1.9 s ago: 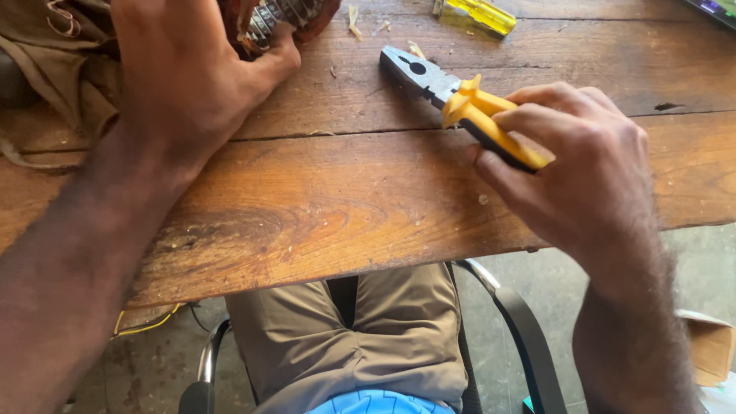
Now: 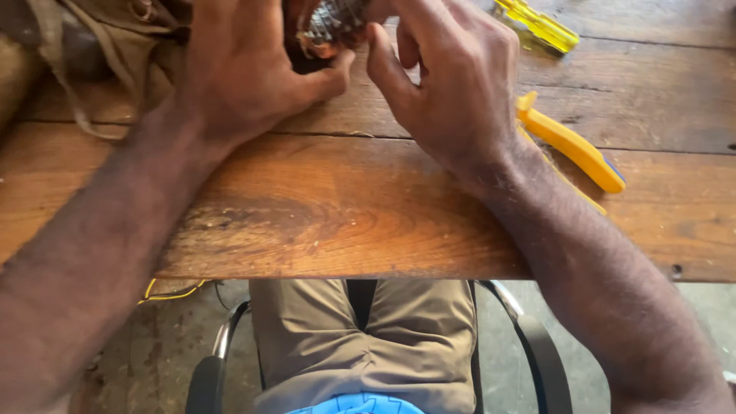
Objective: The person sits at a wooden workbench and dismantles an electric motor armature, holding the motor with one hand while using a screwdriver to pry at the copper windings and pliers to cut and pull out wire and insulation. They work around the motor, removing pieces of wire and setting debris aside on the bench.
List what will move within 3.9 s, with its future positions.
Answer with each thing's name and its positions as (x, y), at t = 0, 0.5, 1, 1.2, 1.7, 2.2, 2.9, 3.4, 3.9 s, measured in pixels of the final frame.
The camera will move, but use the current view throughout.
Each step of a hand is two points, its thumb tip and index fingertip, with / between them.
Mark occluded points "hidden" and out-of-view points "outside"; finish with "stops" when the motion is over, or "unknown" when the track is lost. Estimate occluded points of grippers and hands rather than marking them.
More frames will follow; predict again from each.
electric motor stator with copper windings: (324, 23) (310, 30) (325, 28) (331, 12) (319, 32) (321, 18) (327, 17) stops
yellow-handled pliers: (541, 129) (541, 129) (541, 129) (541, 129) (475, 139) (469, 94) stops
right hand: (382, 39)/(380, 19) (342, 38)/(336, 23) (401, 61)/(426, 46) (489, 146)/(545, 125) (484, 185)/(522, 172) (473, 135)/(509, 128) (474, 136)/(511, 130) (474, 136)/(510, 127) (473, 138)/(505, 122)

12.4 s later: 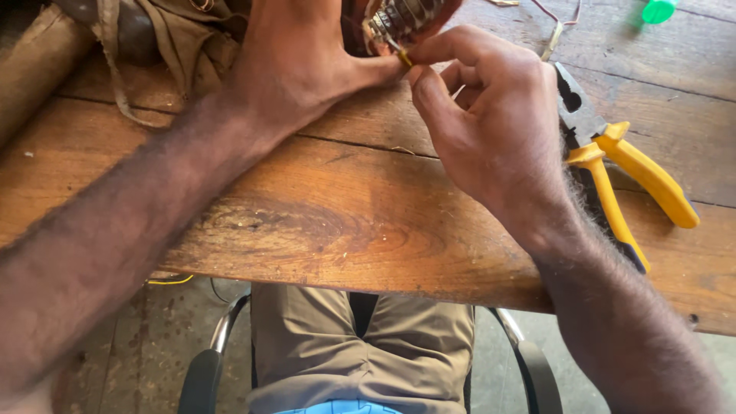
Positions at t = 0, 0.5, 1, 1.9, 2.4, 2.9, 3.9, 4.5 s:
electric motor stator with copper windings: hidden hidden (391, 32) (391, 28) (380, 23) (386, 29) (391, 27) (401, 20)
yellow screwdriver: (406, 59) (413, 59) (442, 90) (451, 86) (414, 40) (409, 42) (415, 37) (469, 76)
right hand: (421, 72)/(415, 53) (429, 63)/(420, 49) (426, 68)/(427, 55) (426, 58)/(425, 49) (428, 48)/(424, 34) (422, 48)/(415, 36) (424, 51)/(421, 50) (432, 57)/(422, 28)

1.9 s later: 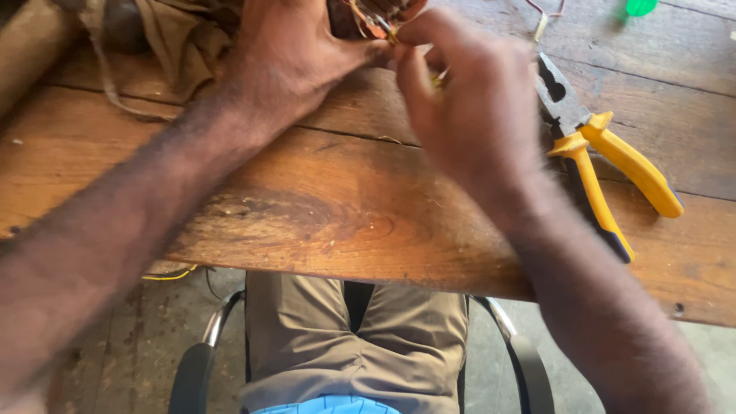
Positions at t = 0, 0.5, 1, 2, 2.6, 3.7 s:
yellow screwdriver: (428, 71) (391, 25) (385, 27) (392, 23) (444, 60) (429, 64)
left hand: (396, 50)/(382, 3) (398, 38)/(377, 5) (402, 40)/(381, 14) (409, 34)/(378, 9) (403, 49)/outside outside/(352, 5)
right hand: (403, 43)/(401, 34) (404, 32)/(400, 19) (399, 32)/(392, 21) (401, 37)/(399, 36) (408, 41)/(397, 13) (403, 47)/(394, 14)

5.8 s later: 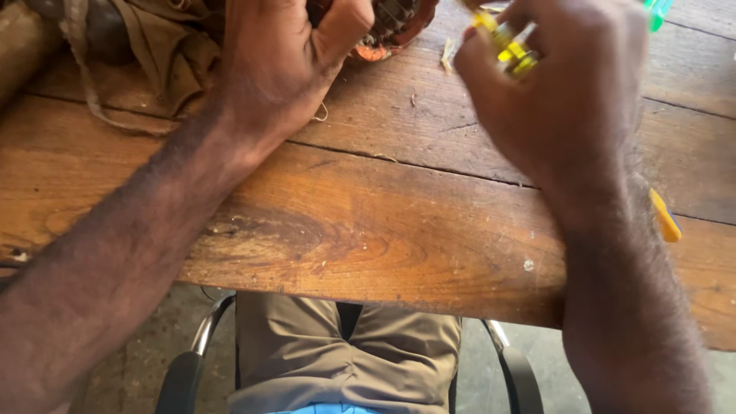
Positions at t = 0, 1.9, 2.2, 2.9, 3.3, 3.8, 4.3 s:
electric motor stator with copper windings: (379, 21) hidden (375, 54) (352, 42) (350, 37) (347, 49) (344, 47)
yellow screwdriver: (504, 44) (517, 48) (497, 55) (487, 83) (442, 96) stops
right hand: (489, 34)/(494, 20) (493, 50)/(523, 33) (474, 53)/(487, 33) (455, 80)/(471, 67) (406, 86)/(417, 72) (413, 93)/(420, 88) (406, 80)/(416, 77)

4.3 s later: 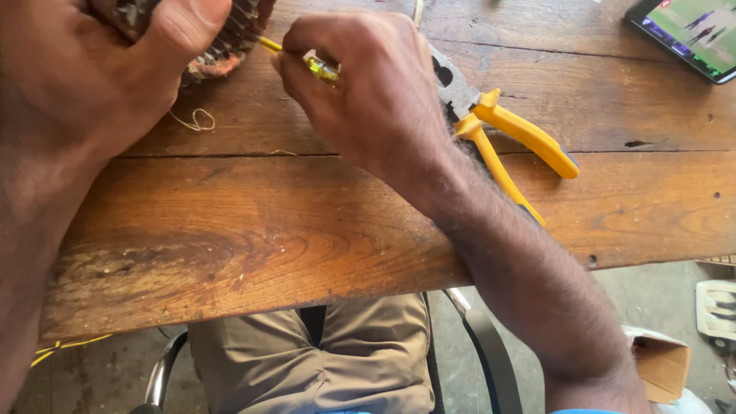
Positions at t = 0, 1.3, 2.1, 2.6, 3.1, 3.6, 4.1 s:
electric motor stator with copper windings: (193, 28) (190, 15) (185, 11) stops
yellow screwdriver: (315, 67) (313, 69) (314, 69) (315, 68) (293, 55) (314, 66) (316, 66)
left hand: (196, 26)/(203, 34) (203, 18)/(199, 39) (197, 9)/(177, 31) (186, 30)/(157, 26) (201, 16)/(156, 35) (197, 17)/(150, 35) (191, 16)/(148, 31)

